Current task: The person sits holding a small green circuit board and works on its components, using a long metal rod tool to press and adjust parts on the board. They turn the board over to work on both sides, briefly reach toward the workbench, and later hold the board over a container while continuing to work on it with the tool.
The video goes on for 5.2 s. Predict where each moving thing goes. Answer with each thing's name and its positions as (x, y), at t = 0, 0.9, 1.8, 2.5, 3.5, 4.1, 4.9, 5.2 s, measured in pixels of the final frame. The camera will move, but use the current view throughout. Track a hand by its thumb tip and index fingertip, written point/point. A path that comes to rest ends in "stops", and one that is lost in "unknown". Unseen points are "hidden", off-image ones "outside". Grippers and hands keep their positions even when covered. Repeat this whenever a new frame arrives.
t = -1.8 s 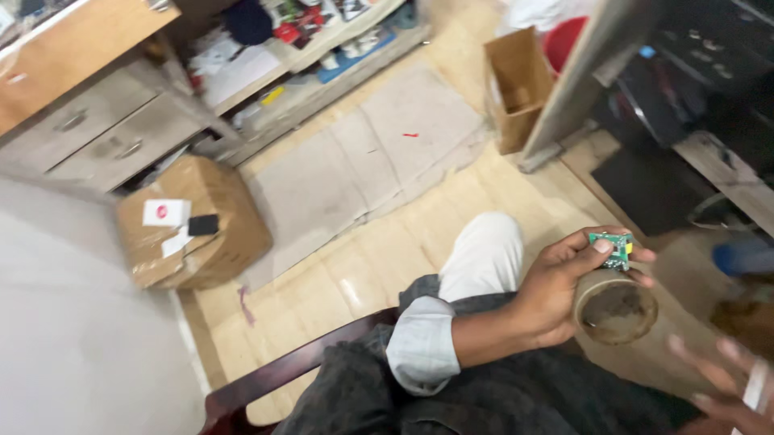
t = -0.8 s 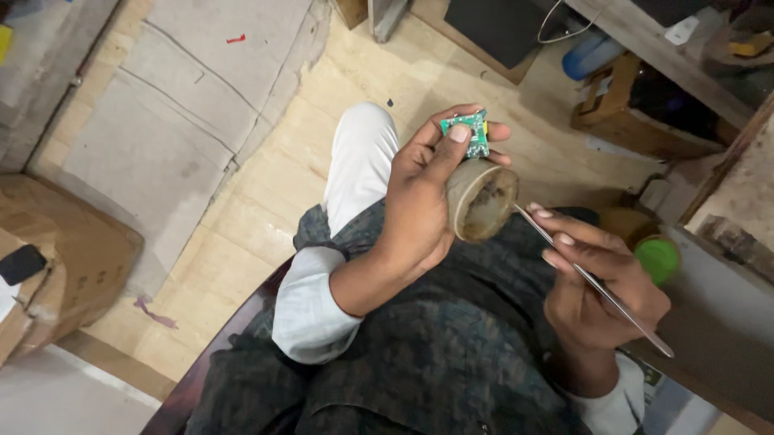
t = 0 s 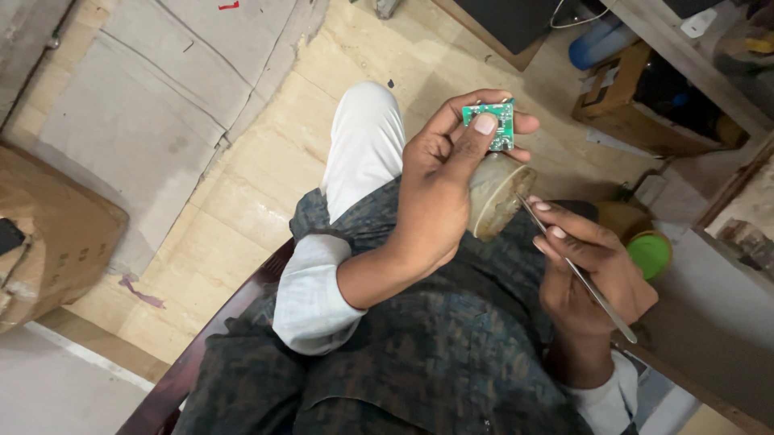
long metal tweezers: (578, 271) (570, 272) (584, 264) (591, 258) (565, 271) (543, 276) (544, 276) (557, 277)
left hand: (487, 119)/(508, 104) (483, 125)/(504, 105) (484, 129)/(504, 109) (491, 137)/(509, 119) stops
right hand: (536, 222)/(555, 232) (536, 224)/(547, 235) (549, 229)/(558, 236) (556, 225)/(574, 228) (529, 228)/(540, 243) (515, 234)/(526, 256) (516, 237)/(523, 256) (518, 235)/(532, 241)

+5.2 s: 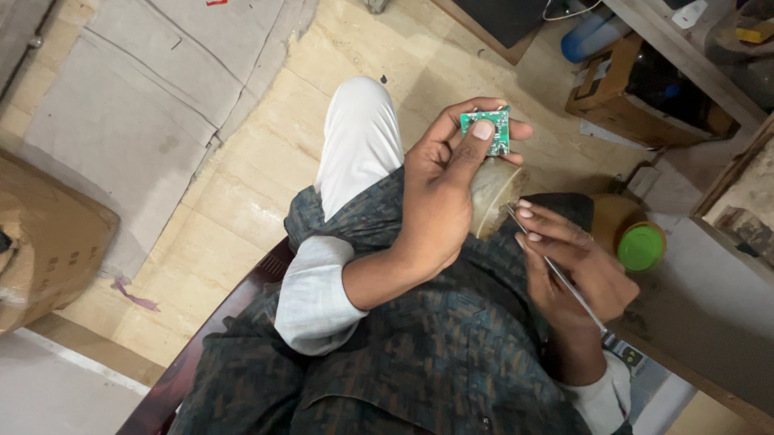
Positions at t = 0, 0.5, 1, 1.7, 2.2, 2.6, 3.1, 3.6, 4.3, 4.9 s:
small green circuit board: (486, 129) (488, 138) (487, 139) (496, 146) (490, 135) (491, 132) (492, 136) (492, 138) (492, 145) (524, 181)
round translucent flux jar: (496, 197) (498, 204) (498, 203) (500, 208) (497, 200) (496, 199) (498, 202) (498, 204) (499, 211) (512, 245)
long metal tweezers: (556, 269) (585, 259) (595, 260) (526, 295) (530, 285) (539, 277) (552, 270) (545, 274) (579, 293) (588, 272)
left hand: (485, 127)/(504, 106) (489, 134)/(504, 119) (490, 134)/(505, 118) (497, 138)/(514, 121) (493, 128)/(510, 114) (490, 126)/(509, 109) (491, 132)/(508, 115) (491, 133)/(510, 116) (490, 137)/(509, 125) (518, 173)/(537, 166)
right hand: (516, 228)/(531, 233) (544, 226)/(560, 232) (562, 229)/(573, 240) (510, 270)/(522, 261) (515, 268)/(526, 264) (521, 260)/(535, 263) (528, 238)/(540, 247) (524, 243)/(533, 247) (553, 280)/(576, 271) (491, 290)/(570, 275)

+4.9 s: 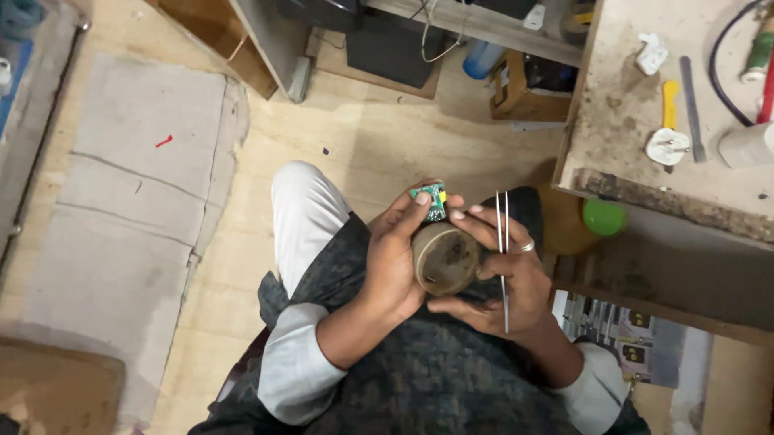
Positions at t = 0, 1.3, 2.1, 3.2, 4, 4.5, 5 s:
small green circuit board: (429, 201) (486, 213) (543, 200) (557, 201) stops
round translucent flux jar: (445, 259) (637, 88) stops
long metal tweezers: (503, 260) (665, 244) (690, 214) (680, 208) (678, 210) (686, 217) (685, 222)
left hand: (420, 196)/(437, 184) (485, 222)/(493, 194) (546, 202)/(560, 187) (559, 209)/(576, 187) (559, 207)/(576, 186) stops
right hand: (432, 306)/(488, 268) (673, 287)/(686, 243) (651, 207)/(652, 209) (635, 199)/(645, 207) (647, 196)/(650, 208) (644, 200)/(654, 203) (638, 204)/(655, 205)

